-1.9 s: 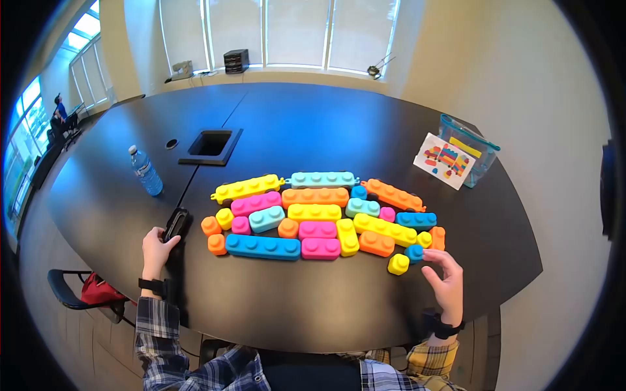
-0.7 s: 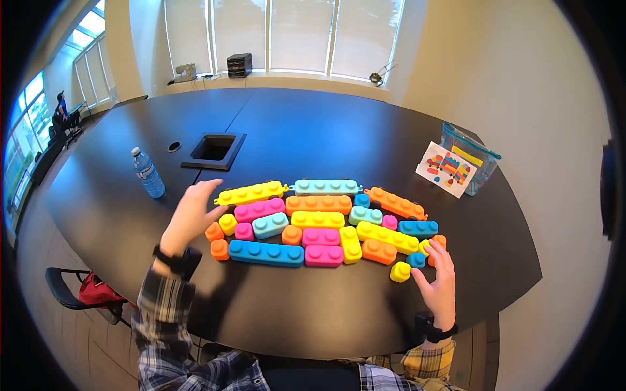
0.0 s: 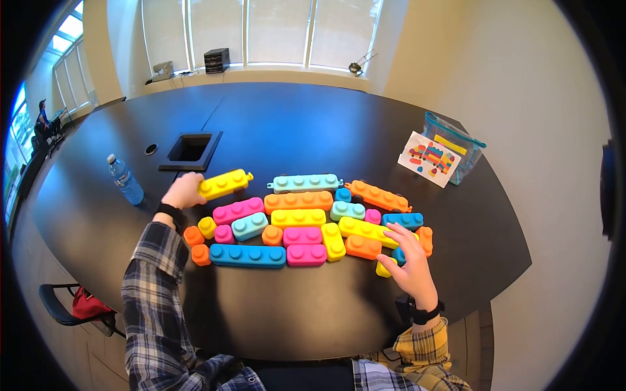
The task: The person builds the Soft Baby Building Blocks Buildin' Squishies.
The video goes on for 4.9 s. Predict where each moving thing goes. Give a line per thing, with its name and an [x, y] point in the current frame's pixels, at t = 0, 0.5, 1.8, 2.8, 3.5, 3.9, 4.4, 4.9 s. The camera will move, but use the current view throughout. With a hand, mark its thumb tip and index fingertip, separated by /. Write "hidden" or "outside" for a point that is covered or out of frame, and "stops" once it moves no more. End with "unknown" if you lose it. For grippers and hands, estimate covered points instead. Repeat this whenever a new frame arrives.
yellow wheeled train base: [221, 185] [311, 285] [310, 287] [311, 288] [313, 288] stops
pink one-stud block: [224, 235] [224, 235] [224, 235] [227, 234] [272, 276] [281, 282] [287, 284] [288, 284]
left hand: [204, 200]/[201, 180] [280, 296]/[285, 271] [277, 300]/[282, 273] [224, 242]/[222, 229] [265, 286]/[266, 268] [279, 288]/[280, 273] [286, 287]/[288, 273] [285, 287]/[287, 271]
right hand: [377, 256]/[385, 231] [367, 275]/[371, 249] [345, 290]/[343, 276] [347, 290]/[345, 276] stops

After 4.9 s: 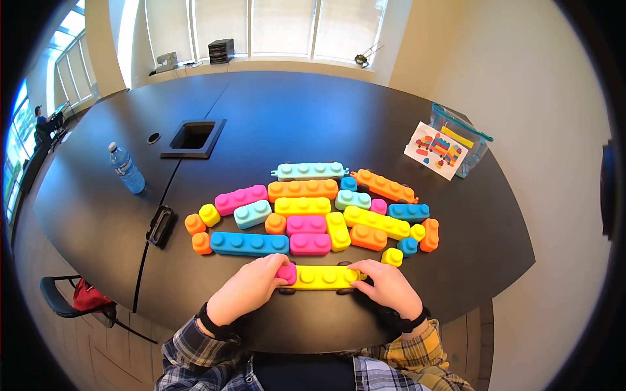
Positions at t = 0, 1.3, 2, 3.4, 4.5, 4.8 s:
yellow wheeled train base: [318, 278] [318, 278] [317, 288] stops
pink one-stud block: [287, 274] [284, 274] [286, 273] [282, 274] [274, 272] [278, 277]
pink three-stud block: [241, 198] [307, 246] [332, 273] [327, 275] stops
yellow one-stud block: [209, 215] [209, 215] [209, 215] [209, 215] [294, 263] [298, 271]
left hand: [284, 277]/[286, 260] [280, 253]/[279, 232] [281, 280]/[284, 259] [283, 283]/[287, 262] [290, 276]/[296, 246] [296, 283]/[299, 254]
right hand: [353, 281]/[351, 266] [347, 274]/[355, 230] [348, 283]/[349, 258] [349, 280]/[349, 261] [344, 281]/[344, 262] [343, 282]/[343, 262]

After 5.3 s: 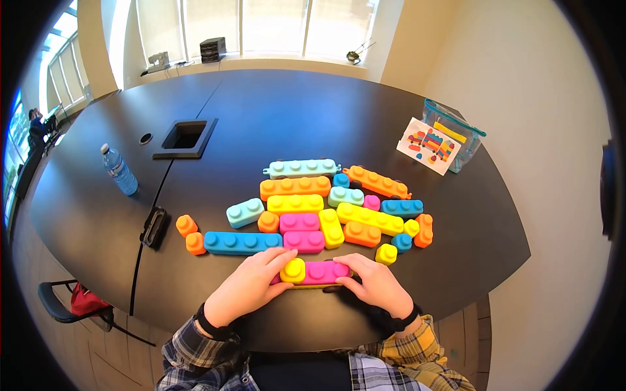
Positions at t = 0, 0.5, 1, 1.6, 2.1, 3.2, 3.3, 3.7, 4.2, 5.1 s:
pink one-stud block: [271, 274] [270, 273] [268, 272] [271, 274] [274, 273] [274, 273] [275, 274] [270, 270] [266, 271] [246, 266]
pink three-stud block: [318, 273] [316, 272] [316, 272] [319, 275] [320, 277] [318, 282] [317, 282] [314, 282] [309, 282] hidden
light blue two-stud block: [246, 212] [246, 212] [244, 213] [280, 212] [336, 252] [332, 269] [332, 269] [330, 268] stops
orange one-stud block: [196, 243] [196, 243] [196, 243] [196, 243] [196, 243] [196, 243] [196, 243] [196, 243] [195, 244] [305, 266]
left hand: [293, 283]/[299, 250] [287, 281]/[293, 259] [234, 217]/[230, 202] [266, 219]/[264, 199] [288, 276]/[290, 246] [286, 278]/[287, 250] [289, 279]/[288, 253] [282, 278]/[281, 253] [194, 255]/[195, 231] [305, 280]/[311, 250]
right hand: [339, 278]/[337, 259] [338, 279]/[337, 259] [338, 277]/[337, 258] [335, 259]/[339, 221] [347, 264]/[349, 236] [336, 279]/[338, 248] [340, 275]/[344, 244] [339, 276]/[340, 254] [339, 276]/[338, 254] [323, 277]/[324, 253]

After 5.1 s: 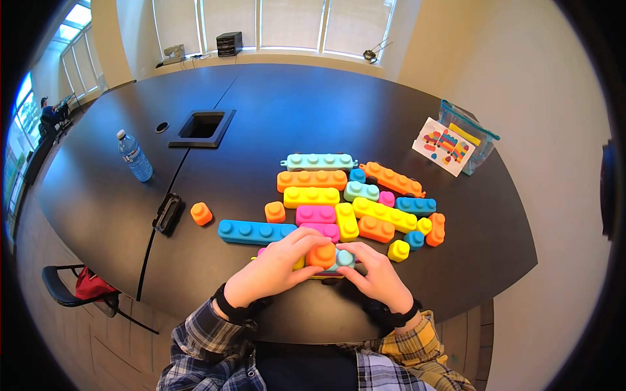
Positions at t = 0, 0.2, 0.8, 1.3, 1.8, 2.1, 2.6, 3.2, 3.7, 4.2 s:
yellow wheeled train base: [321, 277] [319, 277] [302, 277] [302, 276] [317, 277] [310, 278] [309, 276] [312, 278] [278, 227] [249, 178]
pink one-stud block: [262, 253] [263, 253] [271, 260] [220, 186] stops
pink three-stud block: hidden hidden [313, 274] [314, 273] [316, 274] [317, 275] hidden hidden hidden [252, 170]
yellow one-stud block: [299, 262] [299, 262] [293, 258] [292, 258] [294, 259] [295, 259] [295, 258] [297, 262] [270, 242] [228, 165]
light blue two-stud block: [340, 259] [341, 259] [342, 259] [341, 259] [341, 264] [334, 271] [333, 271] [334, 273] [292, 214] [257, 161]
orange one-stud block: [321, 255] [320, 255] [322, 256] [322, 256] [322, 255] [322, 256] [321, 256] [323, 258] [301, 236] [246, 147]
orange one-stud block: [202, 214] [202, 214] [201, 213] [278, 210] [351, 238] [352, 254] [349, 254] [351, 256] [337, 229] [264, 138]
left hand: [320, 269]/[328, 240] [319, 271]/[326, 239] [201, 220]/[197, 197] [276, 224]/[277, 187] [323, 263]/[330, 219] [295, 272]/[305, 242] [294, 271]/[303, 243] [294, 279]/[298, 251] [275, 255]/[275, 222] [236, 184]/[225, 163]
right hand: [337, 268]/[340, 245] [340, 268]/[339, 244] [342, 267]/[341, 244] [341, 266]/[343, 236] [350, 256]/[356, 219] [355, 267]/[357, 238] [349, 270]/[351, 243] [347, 277]/[344, 251] [349, 253]/[349, 220] [348, 171]/[350, 153]

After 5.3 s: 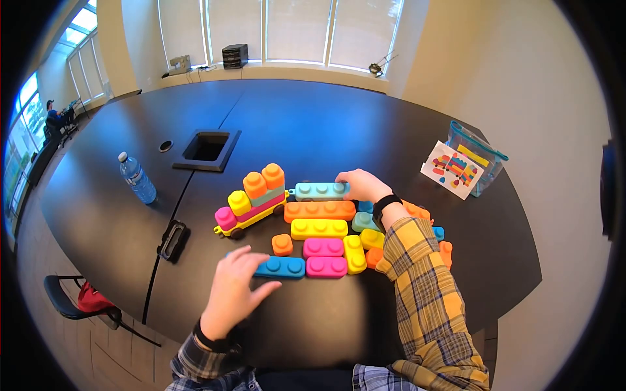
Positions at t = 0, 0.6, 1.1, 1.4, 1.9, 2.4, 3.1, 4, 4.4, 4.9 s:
light blue wheeled train base: [324, 191] [330, 171] [341, 273] [334, 299] [341, 298] [334, 300] stops
left hand: [274, 283]/[266, 256] [283, 296]/[273, 274] [303, 293]/[296, 265] [309, 311]/[311, 276] [303, 309]/[307, 287] [301, 306]/[303, 290] [300, 306]/[303, 291] [297, 302]/[299, 288] [296, 209]/[295, 198] [287, 205]/[290, 195]
right hand: [345, 194]/[337, 181] [351, 181]/[345, 161] [366, 291]/[360, 263] [357, 311]/[351, 286] [372, 303]/[372, 285] [365, 305]/[365, 292] stops

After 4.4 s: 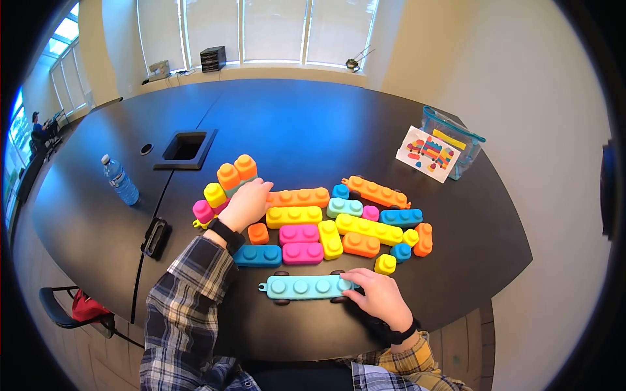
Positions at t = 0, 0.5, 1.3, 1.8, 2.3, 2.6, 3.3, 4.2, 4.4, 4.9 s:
orange four-stud block: [296, 198] [294, 190] [312, 279] [311, 284] [308, 283] [309, 282] [310, 283] [313, 282] [304, 284] [311, 281]
dark blue one-stud block: [400, 252] [400, 252] [400, 252] [400, 252] [400, 252] [400, 252] [400, 252] [379, 252] [318, 273] [273, 279]
left hand: [270, 199]/[269, 188] [260, 195]/[263, 185] [268, 288]/[274, 271] [270, 289]/[277, 274] [270, 285]/[274, 270] [271, 285]/[275, 271] [272, 286]/[275, 271] [282, 287]/[285, 260] [308, 292]/[309, 257] [275, 291]/[273, 262]
right hand: [344, 290]/[343, 275] [345, 291]/[343, 275] [345, 290]/[351, 259] [344, 287]/[347, 265] [340, 289]/[345, 268] [341, 287]/[345, 268] [342, 287]/[346, 267] [381, 256]/[393, 243] [321, 278]/[329, 258] [336, 291]/[336, 271]

